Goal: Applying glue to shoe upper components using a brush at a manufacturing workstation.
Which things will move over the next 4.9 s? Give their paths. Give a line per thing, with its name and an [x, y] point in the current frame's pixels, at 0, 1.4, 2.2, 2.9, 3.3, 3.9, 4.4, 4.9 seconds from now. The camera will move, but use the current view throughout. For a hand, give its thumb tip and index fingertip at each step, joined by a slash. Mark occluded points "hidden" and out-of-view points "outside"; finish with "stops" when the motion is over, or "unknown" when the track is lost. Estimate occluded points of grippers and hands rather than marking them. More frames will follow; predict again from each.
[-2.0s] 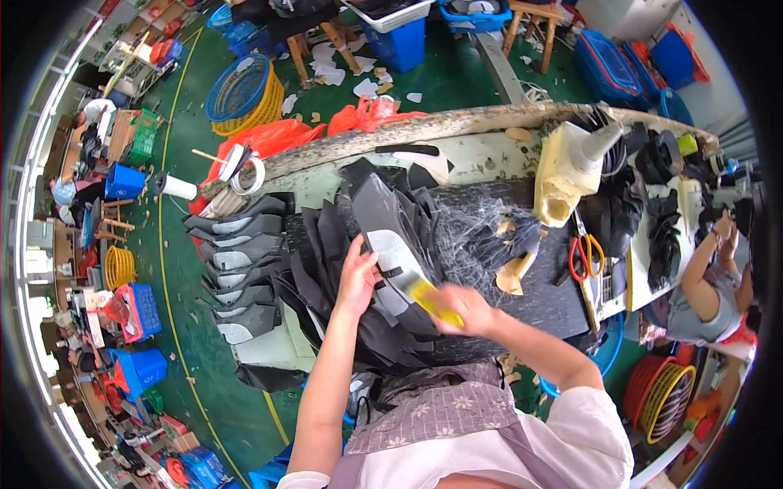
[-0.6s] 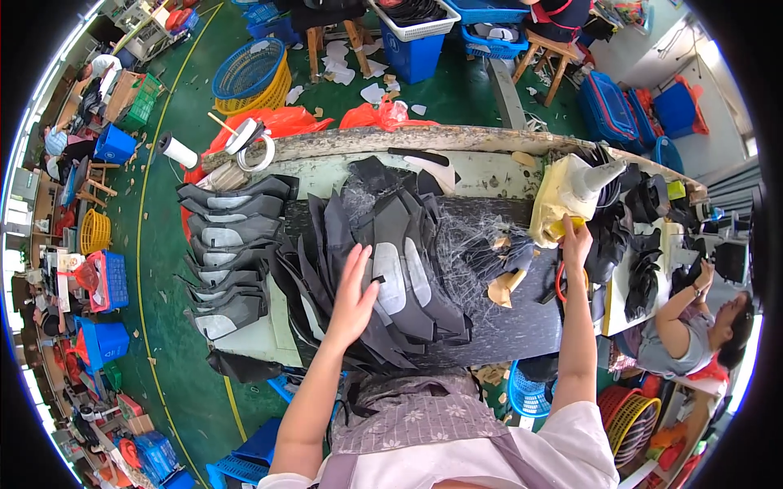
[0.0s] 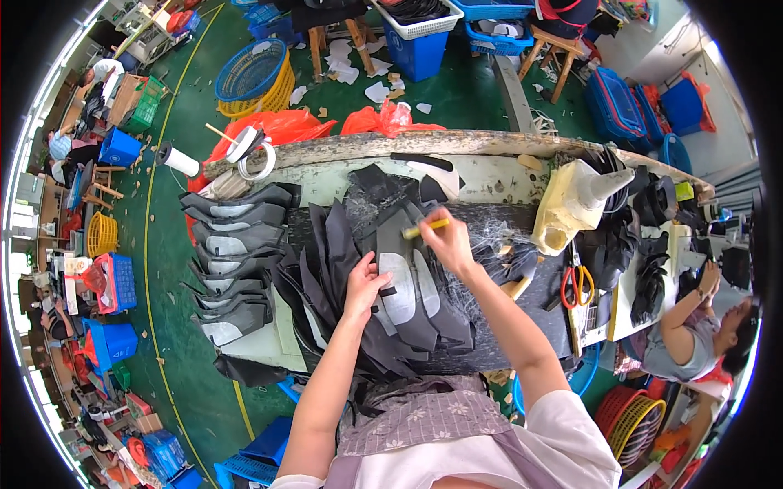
yellow glue brush: [426, 227] [443, 290] [436, 330] [525, 310] [567, 235] [413, 221] [475, 315] [428, 338]
gray shoe upper with white patch: [396, 286] [393, 284] [223, 346] stops
gray shoe upper with white patch: hidden hidden [378, 301] [403, 297] [398, 295] [402, 298] [389, 302] [398, 299]
left hand: [389, 276]/[372, 253] [391, 282]/[382, 255] [238, 352]/[225, 347] [406, 319]/[381, 288] [388, 295]/[363, 265] [396, 301]/[356, 270] [387, 306]/[355, 266] [375, 292]/[367, 265]
right hand: [422, 230]/[430, 229] [443, 300]/[447, 294] [412, 340]/[416, 316] [511, 301]/[518, 291] [561, 231]/[562, 234] [412, 225]/[418, 224] [475, 322]/[481, 315] [433, 355]/[441, 343]

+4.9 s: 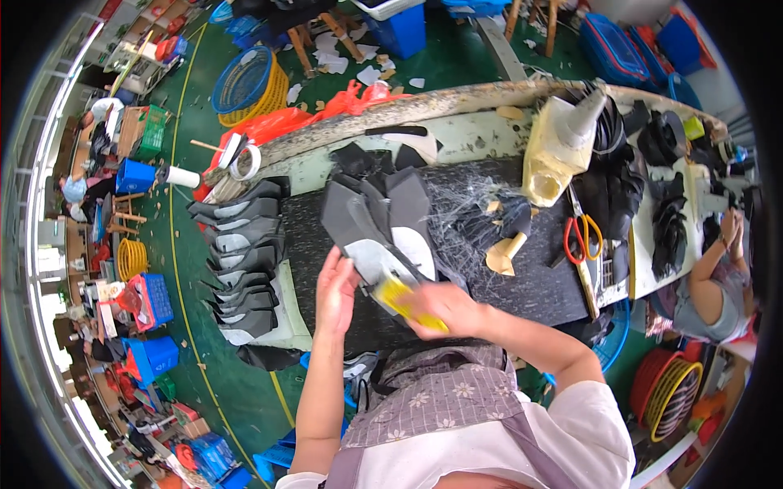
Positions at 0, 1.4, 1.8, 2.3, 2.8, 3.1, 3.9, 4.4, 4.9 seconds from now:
yellow glue brush: [407, 304] [560, 206] [567, 180] [406, 199] [461, 306] [449, 313] [390, 184] [404, 227] [568, 197]
gray shoe upper with white patch: [382, 269] [256, 336] [244, 334] [244, 334] [244, 334] [244, 334] [244, 334] [244, 334] hidden
gray shoe upper with white patch: hidden [376, 277] [376, 277] [382, 277] [371, 279] [372, 281] [369, 283] [254, 358] [242, 344]
left hand: [353, 264]/[347, 240] [235, 341]/[239, 334] [269, 314]/[258, 303] [368, 266]/[348, 235] [360, 272]/[345, 240] [354, 271]/[338, 242] [369, 280]/[357, 249] [246, 365]/[233, 353] [275, 335]/[271, 324]
right hand: [416, 323]/[419, 309] [567, 202]/[565, 202] [564, 179]/[568, 182] [403, 197]/[411, 195] [456, 315]/[464, 310] [440, 311]/[449, 307] [402, 174]/[397, 170] [407, 217]/[404, 214] [567, 189]/[568, 191]

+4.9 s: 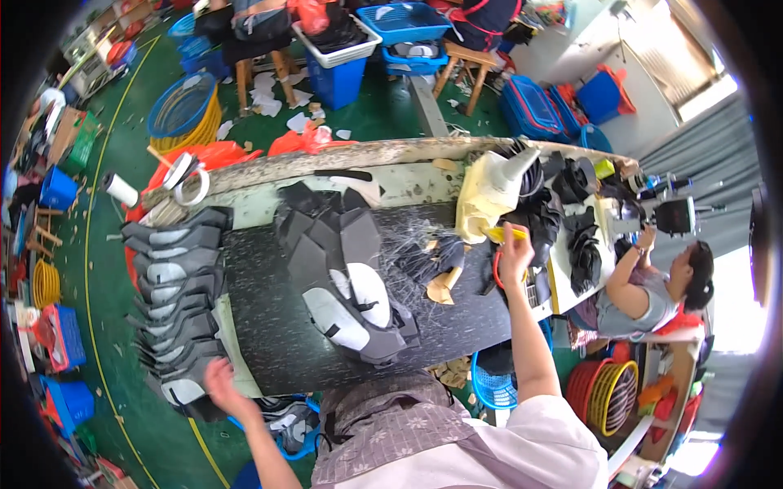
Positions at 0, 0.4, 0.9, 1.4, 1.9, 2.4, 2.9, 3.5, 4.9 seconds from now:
yellow glue brush: [504, 233] [503, 244] [351, 256] [410, 333] [385, 355] [407, 278] [403, 293] [494, 225] [393, 333]
gray shoe upper with white patch: [336, 317] [342, 308] [340, 312] [337, 311] [335, 315] [209, 394] stops
gray shoe upper with white patch: hidden hidden hidden hidden hidden [338, 305] [338, 305] [385, 309] [342, 315]
left hand: [223, 373]/[217, 362] [328, 300]/[300, 278] [330, 304]/[302, 281] [323, 306]/[293, 278] [319, 313]/[302, 284] [196, 403]/[179, 398] [269, 324]/[267, 313] [369, 310]/[351, 260] [313, 296]/[308, 278]
right hand: [504, 226]/[504, 228] [507, 233]/[502, 238] [348, 258]/[358, 254] [411, 339]/[419, 331] [383, 365]/[387, 354] [411, 271]/[412, 272] [408, 289]/[410, 289] [492, 222]/[493, 225] [388, 332]/[391, 330]

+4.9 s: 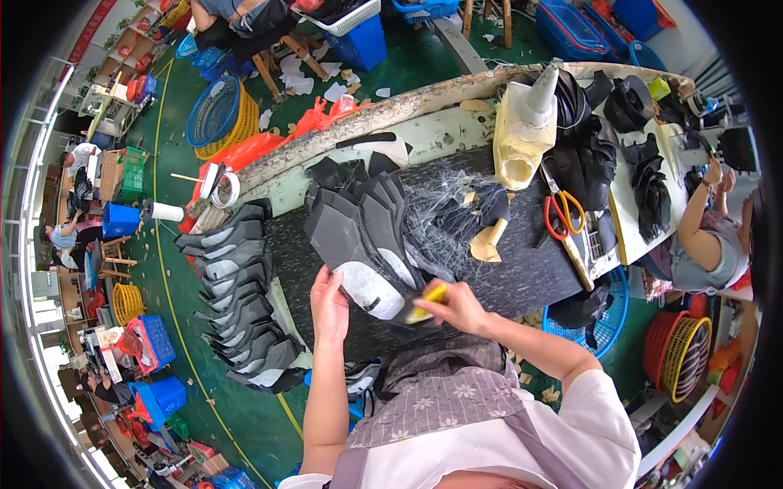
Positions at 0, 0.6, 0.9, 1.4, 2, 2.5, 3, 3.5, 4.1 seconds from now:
yellow glue brush: [427, 302] [425, 250] [476, 237] [545, 172] [403, 246] [448, 292] [409, 295] [420, 253] [544, 180]
gray shoe upper with white patch: [368, 289] [283, 303] [261, 181] [279, 168] stops
gray shoe upper with white patch: hidden [366, 273] [366, 273] [366, 273] [365, 278] [366, 279] [366, 273] [316, 291] [280, 184]
left hand: [340, 273]/[336, 255] [264, 300]/[249, 281] [244, 200]/[231, 193] [327, 260]/[316, 243] [358, 270]/[340, 248] [354, 272]/[335, 249] [353, 272]/[324, 245] [293, 282]/[278, 259] [259, 219]/[260, 213]
right hand: [421, 301]/[425, 298] [423, 243]/[428, 244] [482, 228]/[485, 230] [532, 169]/[531, 177] [391, 232]/[401, 234] [441, 291]/[445, 287] [403, 305]/[412, 295] [418, 253]/[423, 252] [535, 178]/[537, 180]

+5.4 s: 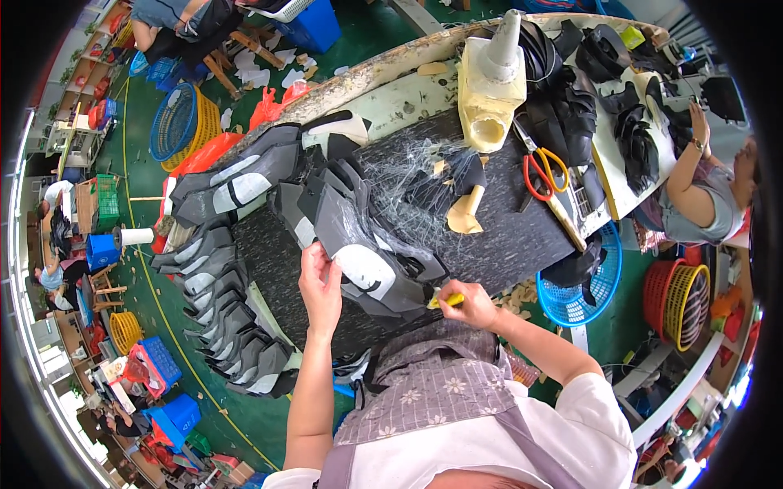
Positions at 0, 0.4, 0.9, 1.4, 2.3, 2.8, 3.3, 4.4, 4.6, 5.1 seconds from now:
yellow glue brush: [445, 301] [417, 290] [401, 226] [505, 130] [396, 253] [419, 233] [376, 288] [534, 149] [500, 125] [396, 236]
gray shoe upper with white patch: [365, 269] [360, 266] [264, 279] [225, 212] stops
gray shoe upper with white patch: hidden hidden [348, 260] [348, 260] [344, 270] [342, 265] [345, 267] [230, 228] stops
left hand: [338, 259]/[328, 245] [349, 261]/[344, 246] [241, 284]/[225, 269] [308, 242]/[294, 223] [336, 253]/[317, 219] [330, 241]/[315, 212] [333, 254]/[320, 222] [282, 261]/[264, 252] [340, 240]/[310, 210] [344, 233]/[324, 193]
right hand: [435, 305]/[440, 296] [414, 287]/[417, 278] [402, 221]/[403, 222] [501, 124]/[507, 126] [396, 244]/[399, 242] [423, 240]/[424, 233] [377, 302]/[381, 289] [510, 144]/[512, 146] [493, 123]/[495, 130] [395, 235]/[402, 233]

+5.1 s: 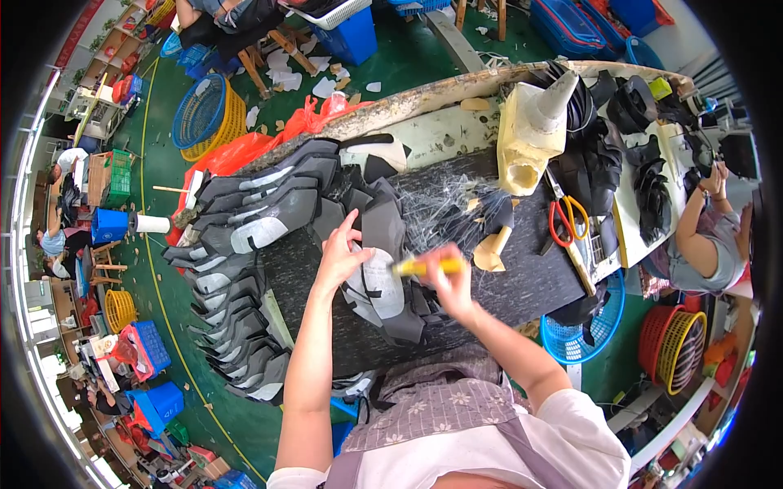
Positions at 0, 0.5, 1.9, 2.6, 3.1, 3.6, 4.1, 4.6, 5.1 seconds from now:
yellow glue brush: [427, 267] [439, 337] [468, 271] [536, 183] [466, 202] [439, 228] [483, 289] [446, 269] [434, 254]
gray shoe upper with white patch: [383, 282] [387, 286] [263, 249] [263, 249] [263, 249] [263, 249] [263, 249] [263, 249] hidden
gray shoe upper with white patch: [354, 271] [354, 271] [359, 261] [383, 255] [387, 253] [391, 255] [388, 255] [384, 273] [241, 273]
left hand: [373, 255]/[357, 212] [369, 261]/[362, 237] [373, 289]/[348, 272] [382, 292]/[346, 260] [377, 258]/[350, 239] [389, 250]/[377, 237] [381, 259]/[363, 237] [377, 280]/[358, 254] [239, 293]/[239, 284]
right hand: [427, 265]/[432, 264] [431, 338]/[437, 332] [461, 267]/[465, 271] [525, 180]/[531, 179] [466, 193]/[464, 197] [434, 224]/[437, 226] [471, 289]/[478, 284] [438, 261]/[437, 249] [439, 248]/[439, 248]

